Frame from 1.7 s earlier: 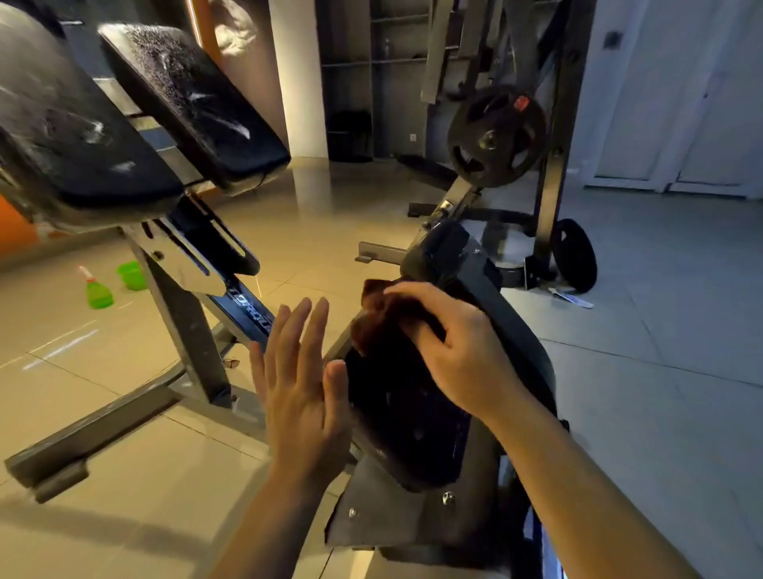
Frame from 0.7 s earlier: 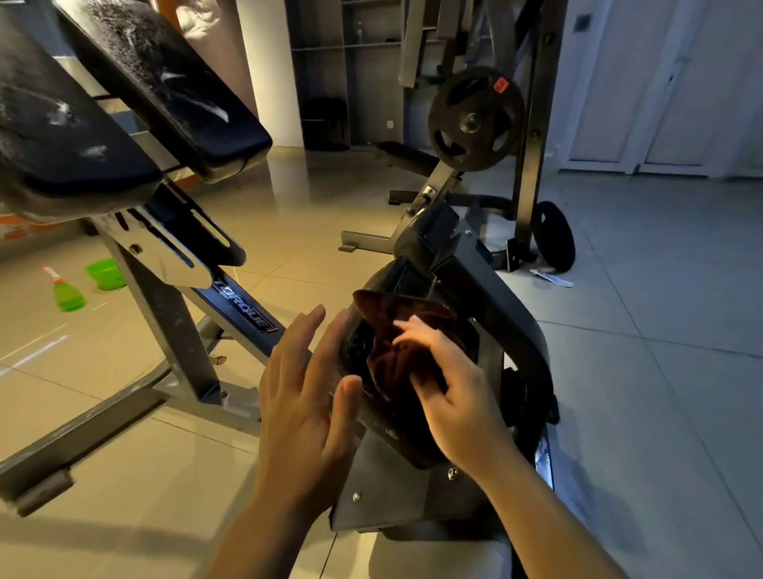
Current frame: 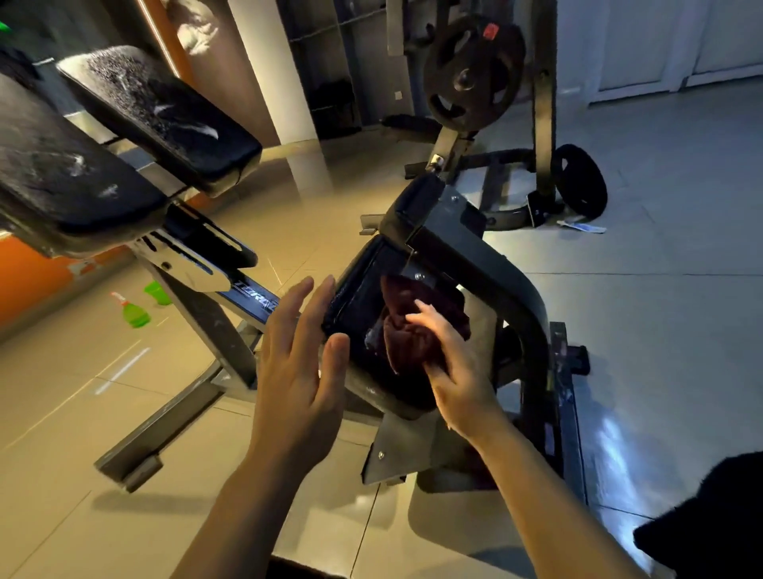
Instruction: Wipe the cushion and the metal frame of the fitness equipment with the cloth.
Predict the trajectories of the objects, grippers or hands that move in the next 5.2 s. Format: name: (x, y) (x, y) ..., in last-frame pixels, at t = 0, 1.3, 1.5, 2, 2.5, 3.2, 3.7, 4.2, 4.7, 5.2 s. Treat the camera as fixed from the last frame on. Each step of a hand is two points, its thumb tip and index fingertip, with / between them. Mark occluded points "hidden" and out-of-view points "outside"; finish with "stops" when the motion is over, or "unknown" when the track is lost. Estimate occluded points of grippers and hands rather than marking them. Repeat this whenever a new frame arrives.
dark brown cloth: (415, 322) (434, 338) (401, 406) (325, 473) (319, 449) (388, 428) (339, 365) (373, 385) (339, 401) (307, 528)
left hand: (337, 332)/(328, 274) (321, 380)/(314, 338) (354, 423)/(360, 385) (304, 452)/(321, 436) (304, 460)/(305, 448) (278, 362)/(278, 336) (257, 334)/(285, 308) (313, 395)/(309, 350) (317, 396)/(316, 356) (307, 498)/(316, 426)
right hand: (421, 356)/(405, 315) (448, 375)/(426, 337) (412, 442)/(390, 399) (378, 464)/(371, 397) (345, 385)/(352, 367) (416, 413)/(367, 390) (357, 383)/(316, 358) (385, 418)/(358, 384) (373, 369)/(376, 355) (332, 452)/(332, 445)

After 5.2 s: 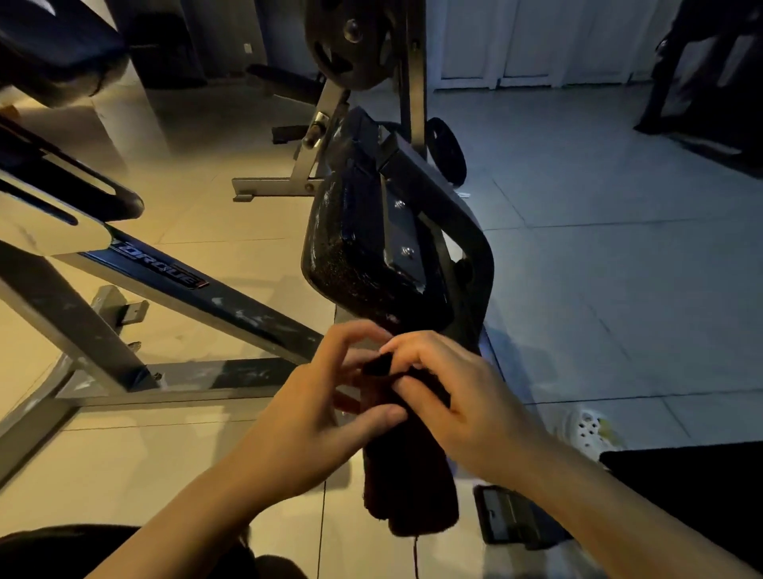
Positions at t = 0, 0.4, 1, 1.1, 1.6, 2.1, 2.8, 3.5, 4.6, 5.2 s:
dark brown cloth: (405, 454) (419, 429) (430, 400) (426, 390) (410, 350) (400, 323) (375, 261) (404, 321) (404, 326) (364, 308)
left hand: (407, 419)/(399, 338) (400, 388)/(403, 372) (350, 369)/(371, 371) (354, 375)/(366, 368) (342, 342)/(335, 335) (309, 304)/(307, 290) (403, 243)/(315, 254) (455, 296)/(372, 309) (439, 302)/(378, 303) (398, 271)/(339, 270)
right hand: (397, 374)/(384, 372) (407, 393)/(414, 386) (432, 374)/(440, 366) (422, 364)/(447, 352) (421, 304)/(417, 306) (371, 257)/(390, 254) (337, 221)/(346, 213) (374, 214)/(338, 192) stops

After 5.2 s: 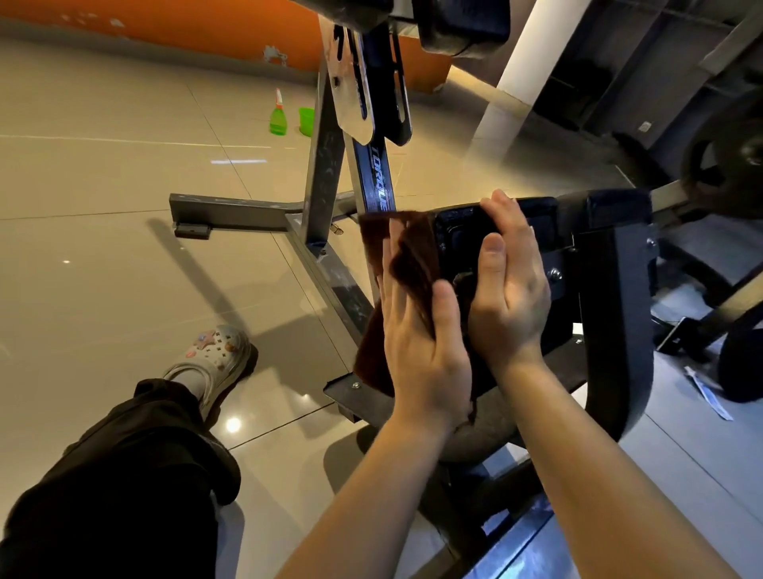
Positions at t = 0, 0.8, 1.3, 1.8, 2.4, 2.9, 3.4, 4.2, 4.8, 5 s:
dark brown cloth: (399, 286) (443, 191) (446, 203) (472, 217) (461, 193) (467, 215) (470, 252) (465, 231) (347, 203) (308, 150)
left hand: (443, 280)/(426, 253) (459, 168)/(465, 218) (469, 187)/(493, 151) (517, 175)/(531, 195) (482, 185)/(515, 162) (513, 181)/(546, 177) (537, 177)/(557, 194) (505, 180)/(528, 201) (397, 154)/(409, 172) (339, 75)/(383, 114)
right hand: (498, 235)/(487, 196) (501, 241)/(517, 203) (495, 254)/(510, 217) (487, 237)/(500, 215) (485, 250)/(506, 221) (492, 259)/(512, 231) (494, 265)/(513, 235) (493, 258)/(511, 230) (487, 241)/(501, 220) (362, 127)/(394, 120)

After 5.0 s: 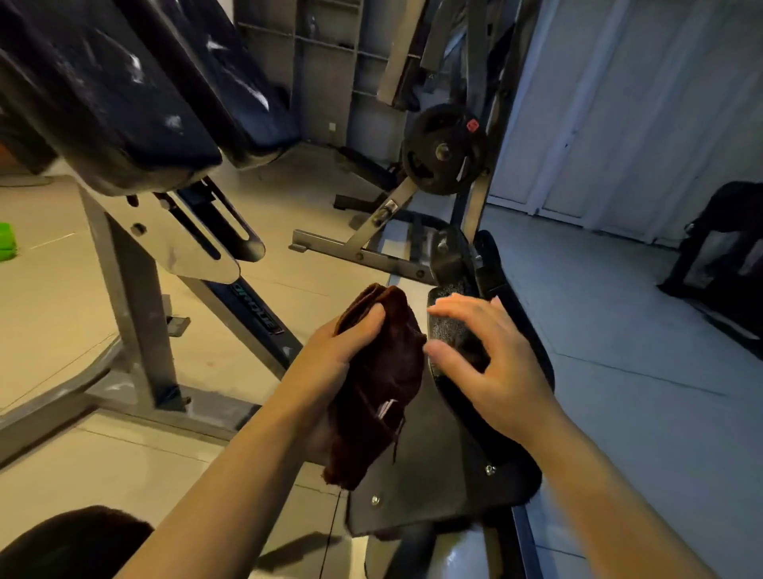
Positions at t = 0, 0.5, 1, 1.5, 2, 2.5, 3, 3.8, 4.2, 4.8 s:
dark brown cloth: (376, 382) (341, 375) (419, 359) (425, 411) (449, 385) (430, 343) (450, 389) (428, 330) (465, 420) (428, 352)
left hand: (390, 312)/(405, 309) (317, 310)/(346, 320) (434, 334)/(449, 328) (422, 393)/(472, 382) (443, 360)/(481, 365) (423, 323)/(462, 319) (437, 356)/(477, 359) (421, 316)/(455, 306) (452, 388)/(491, 398) (427, 336)/(466, 335)
right hand: (427, 341)/(419, 311) (375, 292)/(379, 287) (456, 309)/(442, 294) (453, 314)/(439, 298) (452, 313)/(441, 293) (447, 312)/(441, 292) (450, 303)/(452, 291) (469, 304)/(448, 294) (451, 313)/(443, 296) (454, 301)/(446, 291)

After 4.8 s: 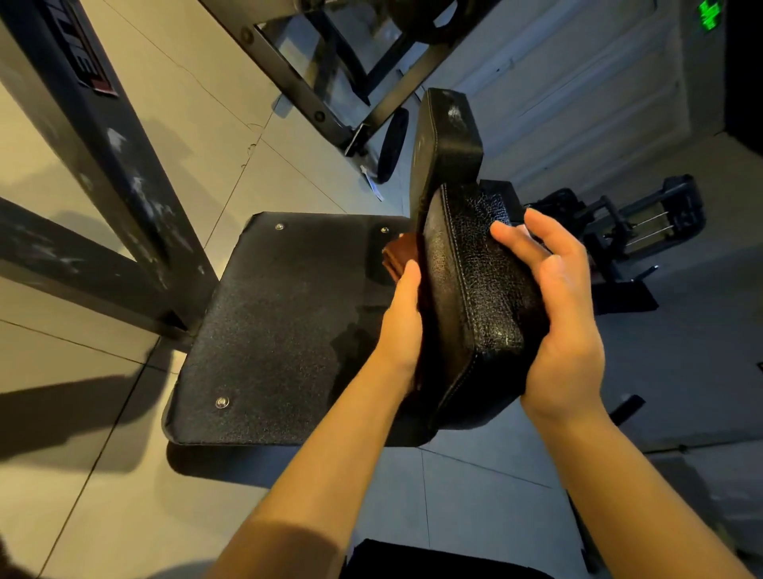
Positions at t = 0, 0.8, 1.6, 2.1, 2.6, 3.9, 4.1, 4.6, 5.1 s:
dark brown cloth: (402, 269) (406, 328) (558, 519) (519, 338) (510, 282) (466, 295) (445, 226) (398, 262) (537, 419)
left hand: (425, 253)/(454, 267) (430, 308)/(459, 312) (596, 399)/(660, 318) (547, 221)/(505, 168) (554, 288)/(555, 226) (536, 252)/(524, 217) (514, 203)/(496, 177) (439, 192)/(430, 187) (578, 415)/(572, 351)
right hand: (516, 233)/(504, 209) (533, 272)/(527, 220) (560, 365)/(484, 323) (610, 212)/(641, 192) (543, 324)/(522, 284) (537, 323)/(512, 280) (538, 332)/(512, 281) (537, 325)/(507, 278) (541, 330)/(532, 279)

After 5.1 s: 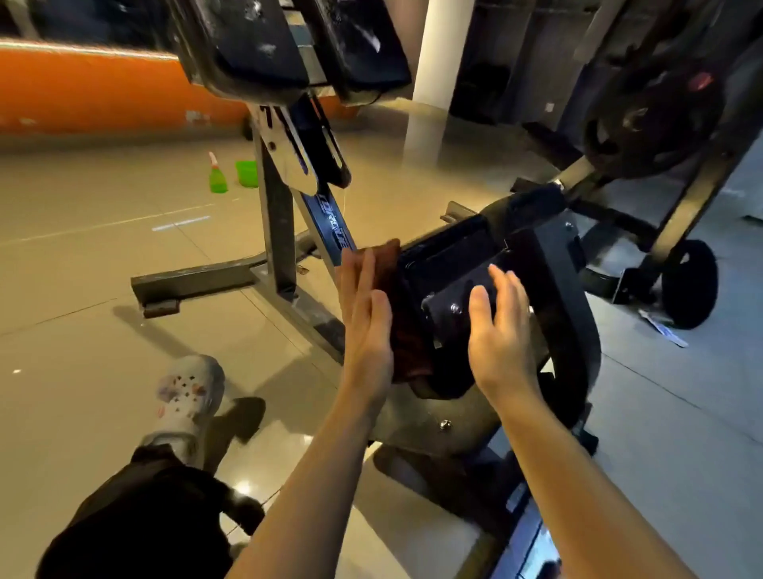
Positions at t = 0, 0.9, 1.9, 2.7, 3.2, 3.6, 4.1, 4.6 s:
dark brown cloth: (391, 310) (380, 292) (386, 312) (390, 345) (367, 350) (354, 340) (329, 288) (384, 230)
left hand: (372, 277)/(366, 240) (417, 310)/(369, 277) (405, 324)/(384, 291) (404, 348)/(378, 317) (335, 315)/(333, 286) (328, 316)/(343, 296) (325, 254)/(340, 233) (383, 238)/(405, 216)
right hand: (478, 286)/(492, 258) (447, 273)/(444, 234) (447, 271)/(446, 234) (445, 272)/(442, 234) (441, 271)/(445, 236) (437, 276)/(441, 236) (411, 270)/(432, 244) (413, 240)/(454, 239)

